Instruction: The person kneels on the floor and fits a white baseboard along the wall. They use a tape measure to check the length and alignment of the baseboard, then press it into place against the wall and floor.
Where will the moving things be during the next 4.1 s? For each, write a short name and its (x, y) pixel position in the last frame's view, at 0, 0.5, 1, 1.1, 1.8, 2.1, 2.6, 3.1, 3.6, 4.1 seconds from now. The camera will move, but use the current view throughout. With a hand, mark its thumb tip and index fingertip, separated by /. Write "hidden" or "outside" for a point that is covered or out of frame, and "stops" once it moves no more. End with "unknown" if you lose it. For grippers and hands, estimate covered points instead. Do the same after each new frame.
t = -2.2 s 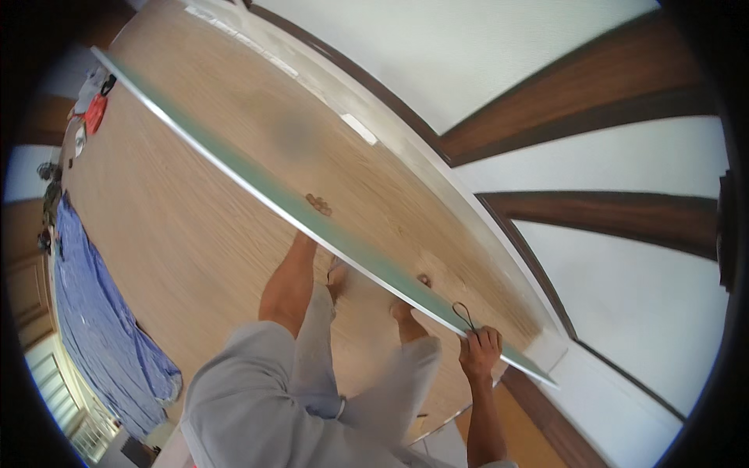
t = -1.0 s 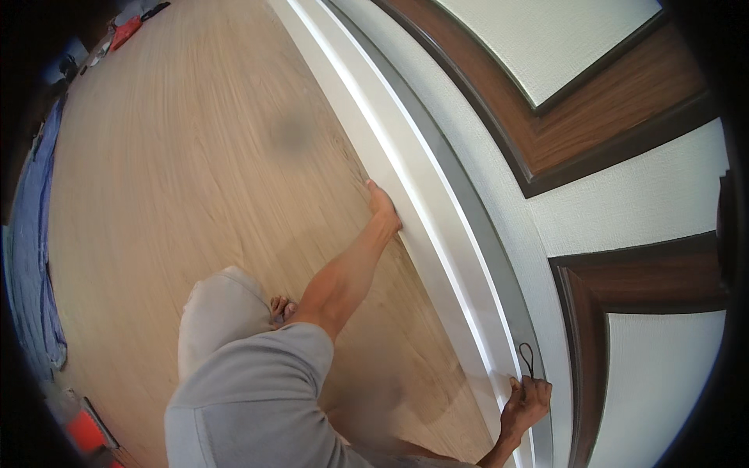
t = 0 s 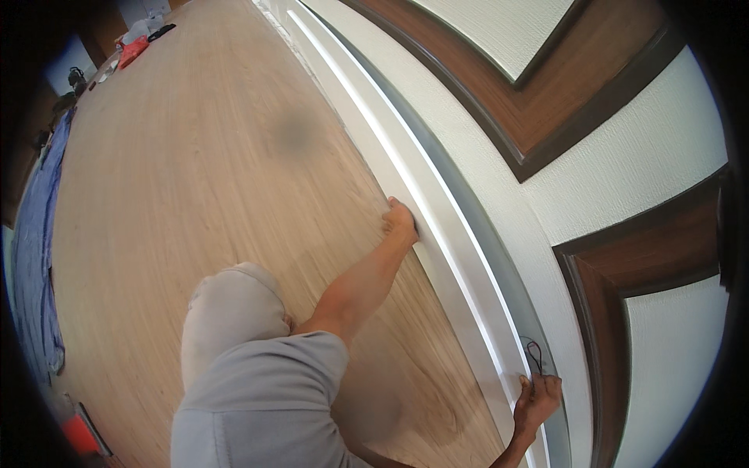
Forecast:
long white baseboard: (433, 216) (436, 218) (437, 221) (439, 219) (446, 223) (455, 239) (482, 281) (492, 294) (488, 289) (466, 268)
tape measure with black strap: (541, 381) (543, 377) (545, 380) (545, 380) (545, 380) (544, 383) (539, 353) (545, 356) (544, 358) (511, 434)
left hand: (389, 196)/(393, 215) (389, 192)/(391, 217) (391, 195)/(392, 218) (394, 197)/(395, 216) (402, 197)/(401, 213) (431, 189)/(406, 198) (427, 189)/(413, 187) (430, 196)/(410, 198) (444, 203)/(407, 193) (428, 208)/(414, 208)
right hand: (522, 382)/(532, 379) (527, 377)/(536, 375) (529, 381)/(538, 379) (531, 383)/(539, 380) (533, 378)/(540, 376) (534, 378)/(542, 376) (526, 352)/(535, 350) (533, 356)/(531, 356) (536, 360)/(535, 358) (518, 424)/(523, 421)

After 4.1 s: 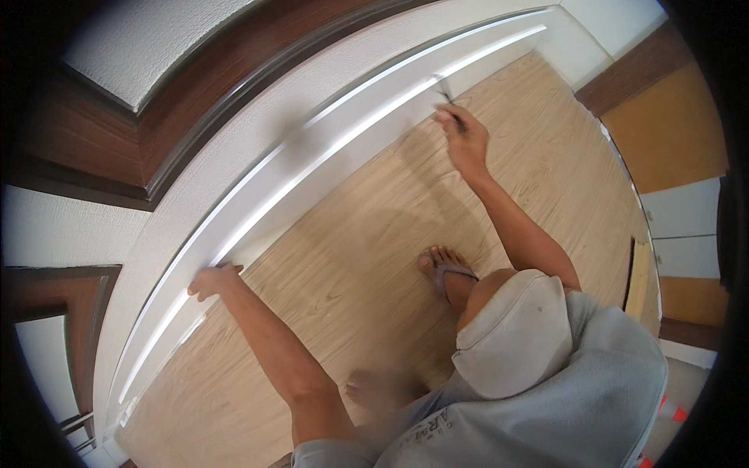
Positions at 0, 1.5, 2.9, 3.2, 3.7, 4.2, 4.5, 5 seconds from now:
long white baseboard: (248, 216) (359, 126) (380, 115) (379, 123) (375, 117) (487, 60) (479, 62) (491, 56)
tape measure with black strap: (456, 121) (408, 125) (559, 81) (556, 57) (552, 88) (558, 88) stops
left hand: (191, 290)/(201, 293) (370, 157)/(408, 136) (363, 163)/(351, 133) (353, 166)/(337, 148) (352, 179)/(366, 130) (384, 177)/(364, 127) (387, 177)/(364, 130) (393, 178)/(365, 134)
right hand: (441, 113)/(437, 105) (379, 127)/(404, 125) (548, 84)/(546, 85) (539, 54)/(536, 56) (533, 88)/(533, 85) (539, 34)/(535, 36) (532, 40)/(532, 37) (545, 37)/(546, 34)

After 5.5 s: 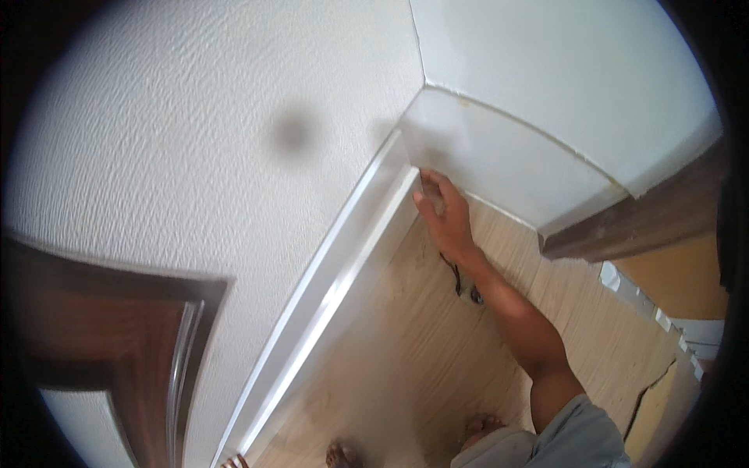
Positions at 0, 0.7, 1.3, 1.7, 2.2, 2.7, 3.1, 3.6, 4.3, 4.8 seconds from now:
long white baseboard: (281, 380) (292, 364) (292, 377) (278, 385) (276, 386) (273, 392) (269, 396) (259, 392) (271, 398) (273, 393)
right hand: (418, 194)/(423, 172) (425, 188)/(419, 181) (421, 181)/(415, 179) (409, 166)/(410, 178) (411, 159)/(411, 177) (416, 152)/(412, 166) (422, 145)/(414, 158) (364, 260)/(412, 220) (401, 176)/(426, 167) (403, 174)/(427, 165)

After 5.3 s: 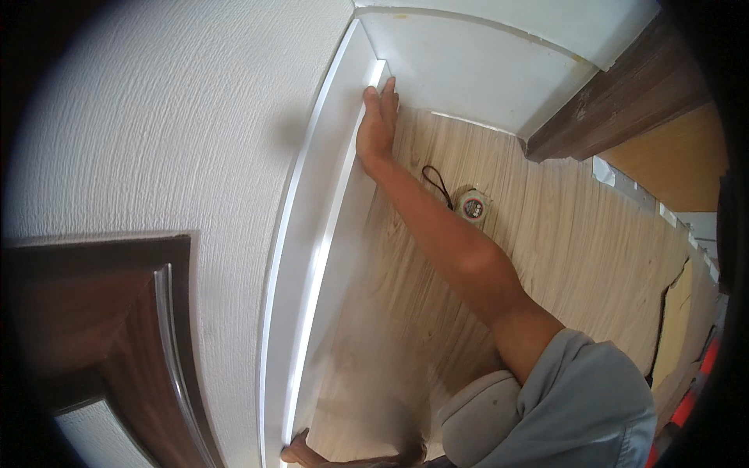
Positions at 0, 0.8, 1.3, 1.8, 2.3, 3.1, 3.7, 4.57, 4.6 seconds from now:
long white baseboard: (295, 357) (291, 364) (300, 391) (357, 461) (341, 448) (368, 440) stops
tape measure with black strap: (472, 207) (472, 207) (472, 207) (472, 207) (472, 207) (370, 248) (388, 260) (381, 268) (380, 265)
left hand: (295, 429)/(302, 425) (266, 444)/(273, 434) (292, 415)/(270, 421) (327, 266)/(312, 212) (322, 249)/(307, 198) (362, 284)/(350, 221) (341, 270)/(346, 237) (330, 258)/(333, 249) (331, 258)/(332, 249)
right hand: (369, 89)/(392, 84) (353, 103)/(379, 94) (336, 134)/(366, 109) (334, 134)/(365, 107) (423, 198)/(428, 163) (361, 188)/(339, 215) (360, 231)/(358, 221) (343, 276)/(353, 236) (341, 275)/(354, 235)

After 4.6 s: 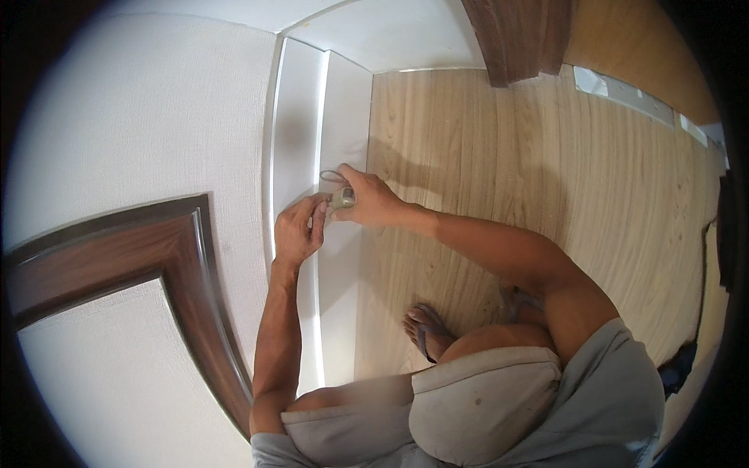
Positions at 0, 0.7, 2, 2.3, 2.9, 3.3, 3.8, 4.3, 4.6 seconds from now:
tape measure with black strap: (342, 200) (370, 198) (350, 109) (349, 112) (347, 115) stops
left hand: (322, 204)/(323, 197) (327, 201)/(316, 201) (332, 195)/(326, 167) (334, 195)/(325, 166) (334, 195)/(326, 167) stops
right hand: (332, 216)/(338, 185) (351, 213)/(353, 193) (333, 105)/(344, 102) (331, 108)/(342, 104) (330, 110)/(340, 106) (329, 110)/(339, 108) stops

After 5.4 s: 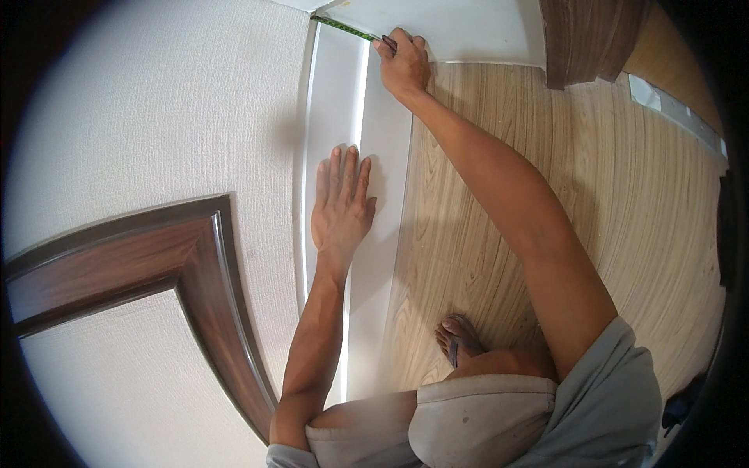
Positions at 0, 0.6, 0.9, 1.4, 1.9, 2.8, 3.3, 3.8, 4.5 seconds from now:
tape measure with black strap: (397, 50) (394, 49) (393, 50) (397, 105) (392, 159) (396, 123) (422, 300) (379, 367) (364, 365)
right hand: (375, 43)/(389, 47) (372, 43)/(383, 43) (372, 45)/(382, 44) (378, 88)/(385, 83) (352, 146)/(356, 137) (354, 113)/(358, 103) (395, 290)/(402, 277) (367, 363)/(373, 361) (353, 363)/(361, 359)

